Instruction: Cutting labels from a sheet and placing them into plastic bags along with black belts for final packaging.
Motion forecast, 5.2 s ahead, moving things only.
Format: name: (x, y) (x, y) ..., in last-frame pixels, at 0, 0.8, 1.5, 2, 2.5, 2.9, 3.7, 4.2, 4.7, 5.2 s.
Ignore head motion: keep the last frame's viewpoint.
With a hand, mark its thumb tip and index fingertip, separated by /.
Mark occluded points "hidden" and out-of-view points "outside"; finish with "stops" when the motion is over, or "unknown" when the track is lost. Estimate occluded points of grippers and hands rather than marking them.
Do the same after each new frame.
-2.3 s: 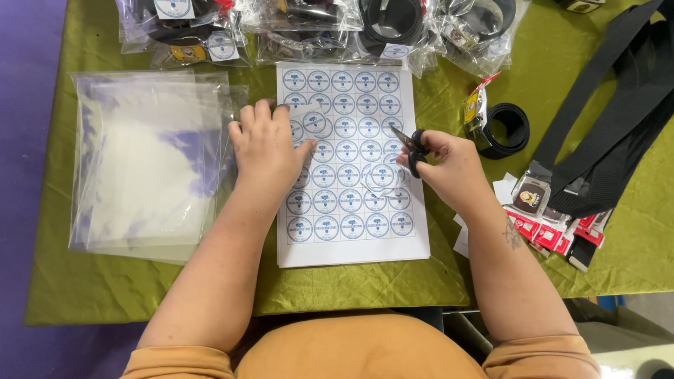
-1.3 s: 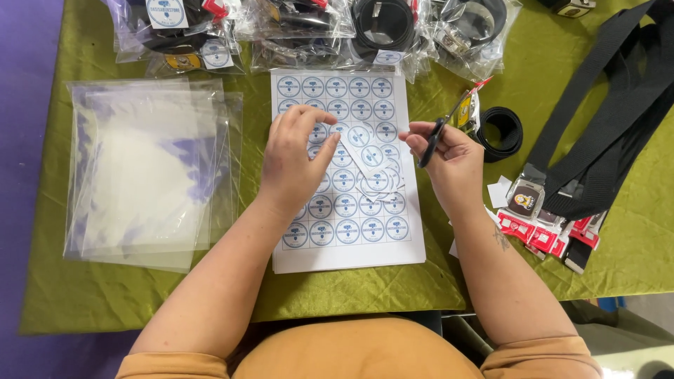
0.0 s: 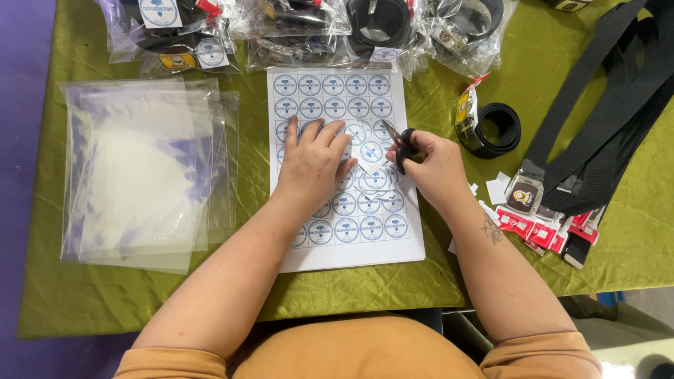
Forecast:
black-handled scissors: (400, 142) (399, 143) (400, 142) (406, 135) (451, 116) (428, 133) (424, 136) (430, 130) (416, 132) (377, 182)
paper strip with two round blue labels: (364, 144) (368, 134) (369, 135) (365, 138) (397, 141) (372, 141) (361, 135) (349, 137) (353, 136) (320, 108)
left hand: (352, 157)/(348, 140) (361, 149)/(361, 148) (371, 166)/(364, 129) (362, 150)/(360, 132) (387, 173)/(367, 114) (358, 139)/(358, 139) (363, 144)/(358, 144) (350, 145)/(355, 143) (354, 144)/(357, 144) (334, 132)/(331, 132)
right hand: (387, 155)/(392, 148) (385, 157)/(389, 151) (385, 153)/(388, 146) (385, 150)/(391, 144) (414, 130)/(422, 114) (390, 150)/(402, 136) (389, 146)/(393, 145) (408, 141)/(411, 147) (391, 147)/(395, 147) (372, 220)/(355, 199)

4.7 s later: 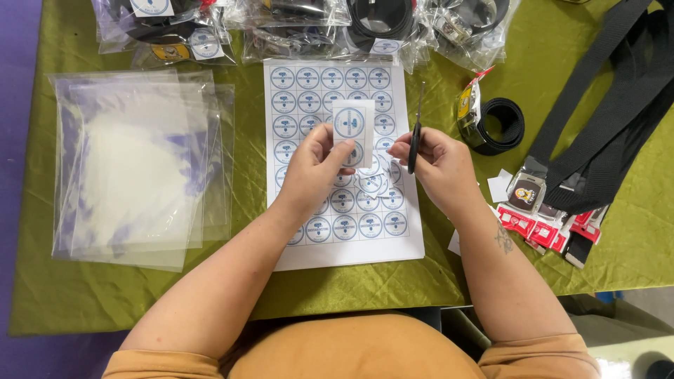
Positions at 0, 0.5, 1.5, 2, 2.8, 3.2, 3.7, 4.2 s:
black-handled scissors: (417, 130) (376, 181) (375, 184) (374, 183) (371, 179) stops
paper strip with two round blue labels: (352, 134) (319, 105) (342, 120) (341, 119) (340, 118) (340, 117) (340, 118) (348, 122)
left hand: (352, 141)/(356, 141) (331, 129)/(329, 129) (348, 142)/(332, 151) (347, 142)/(331, 150) (343, 146)/(331, 151) (340, 146)/(330, 150) (341, 147)/(332, 148) (350, 151)/(336, 154)
right hand: (391, 144)/(395, 144) (370, 222)/(353, 198) (365, 220)/(352, 198) (367, 217)/(355, 200) (361, 209)/(359, 207) stops

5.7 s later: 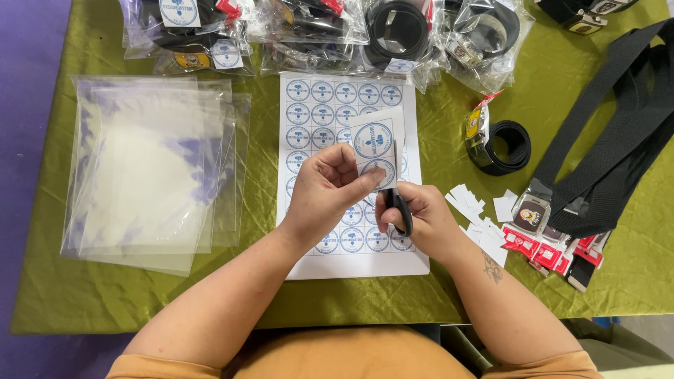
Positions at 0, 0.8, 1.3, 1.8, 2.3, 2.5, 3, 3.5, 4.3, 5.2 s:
black-handled scissors: (396, 193) (400, 195) (402, 193) (396, 193) (382, 200) (383, 198) (385, 198) (386, 192) (430, 162) (424, 176)
paper strip with two round blue labels: (376, 149) (381, 157) (383, 160) (375, 167) (359, 181) (359, 181) (363, 182) (362, 183) (330, 167) (357, 184)
thin white paper offcut: hidden hidden hidden hidden hidden hidden hidden hidden (389, 204) (398, 187)
left hand: (376, 176)/(363, 179) (380, 181)/(368, 185) (379, 185)/(373, 183) (387, 187)/(374, 160) (354, 154)/(350, 158) (354, 155)/(350, 157) (366, 158)/(361, 160) (367, 162)/(359, 162) (343, 139)/(329, 125) (388, 176)/(387, 172)
right hand: (378, 214)/(378, 217) (383, 213)/(384, 218) (384, 213)/(385, 217) (378, 215)/(384, 221) (364, 222)/(369, 224) (364, 222)/(370, 225) (370, 220)/(375, 226) (369, 214)/(379, 225) (399, 177)/(404, 180) (398, 195)/(401, 183)

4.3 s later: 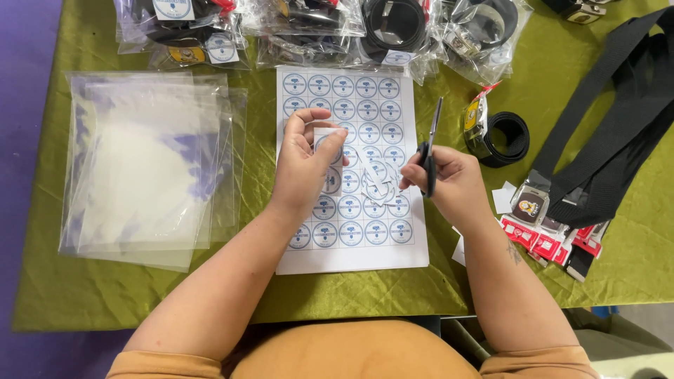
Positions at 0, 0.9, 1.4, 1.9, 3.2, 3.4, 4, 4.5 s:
black-handled scissors: (429, 153) (422, 167) (494, 166) (433, 147) (388, 184) stops
paper strip with two round blue labels: (329, 160) (355, 176) (356, 165) (370, 166) (351, 142) stops
thin white paper offcut: (388, 196) (396, 179) (513, 190) hidden hidden hidden hidden hidden
left hand: (341, 131)/(327, 117) (387, 167)/(386, 164) (346, 155)/(361, 132) (388, 169)/(379, 129) (357, 160)/(354, 138) stops
right hand: (397, 169)/(402, 172) (397, 187)/(400, 175) (477, 188)/(482, 189) (394, 158)/(402, 151) (380, 222)/(359, 199) (381, 221)/(360, 199) (383, 224)/(361, 201) (384, 226)/(361, 203)

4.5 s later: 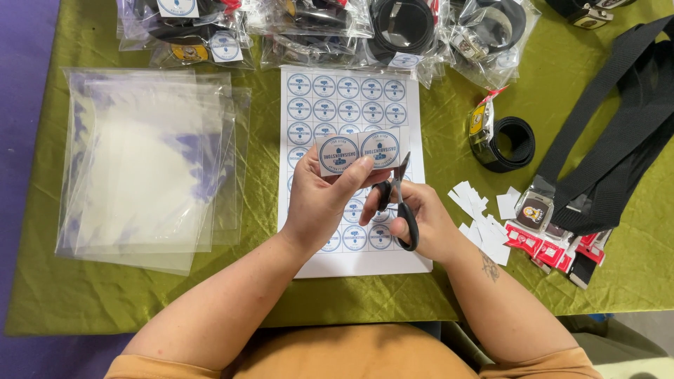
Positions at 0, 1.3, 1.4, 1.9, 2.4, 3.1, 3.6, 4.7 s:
black-handled scissors: (397, 194) (394, 192) (394, 192) (394, 191) (384, 196) (388, 193) (391, 190) (471, 185)
paper strip with two round blue labels: (359, 152) (358, 153) (358, 153) (357, 152) (346, 163) (352, 166) (356, 165) (427, 211)
left hand: (369, 168)/(366, 145) (367, 165)/(367, 142) (367, 165)/(365, 143) (366, 169)/(364, 151) (380, 161)/(375, 161) (390, 165)/(383, 166) (382, 165)/(370, 169) (405, 211)/(404, 205)
right hand: (393, 236)/(366, 210) (379, 223)/(371, 219) (377, 222)/(372, 220) (373, 217)/(371, 221) (363, 222)/(367, 226) (368, 220)/(371, 222) (369, 212)/(373, 220) (450, 208)/(451, 208)

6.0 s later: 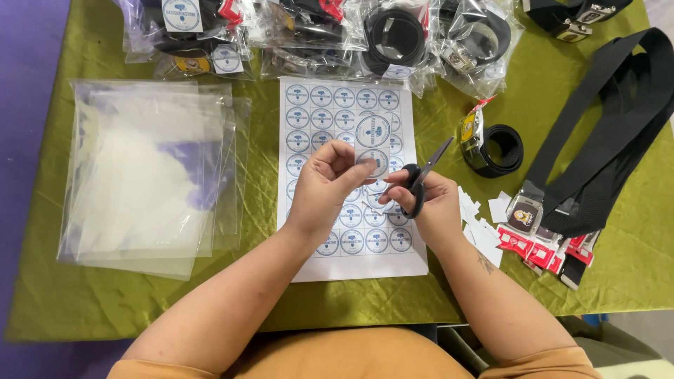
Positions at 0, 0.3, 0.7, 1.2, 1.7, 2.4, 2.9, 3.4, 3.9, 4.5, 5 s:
black-handled scissors: (420, 178) (435, 173) (449, 169) (385, 204) (379, 206) (393, 205) (394, 206) (395, 205) (394, 204) stops
paper strip with two round blue labels: (372, 147) (377, 161) (385, 178) (363, 133) (364, 136) (389, 162) (392, 165) (393, 167) (391, 165) (387, 161) (387, 161)
left hand: (369, 164)/(361, 161) (389, 175)/(380, 172) (382, 178)/(378, 179) (354, 146)/(346, 150) (348, 147)/(341, 155) (370, 171)/(356, 178) (376, 173)/(363, 177) (376, 175)/(365, 179) (372, 175)/(362, 178) (368, 173)/(358, 176) (367, 173)/(354, 175)
right hand: (384, 190)/(387, 177) (398, 174)/(402, 177) (415, 170)/(419, 174) (356, 234)/(359, 205) (373, 244)/(357, 211) (398, 255)/(359, 213) (397, 255)/(361, 215) (397, 254)/(363, 214) (395, 251)/(363, 216) (388, 242)/(366, 221) (384, 238)/(368, 224)

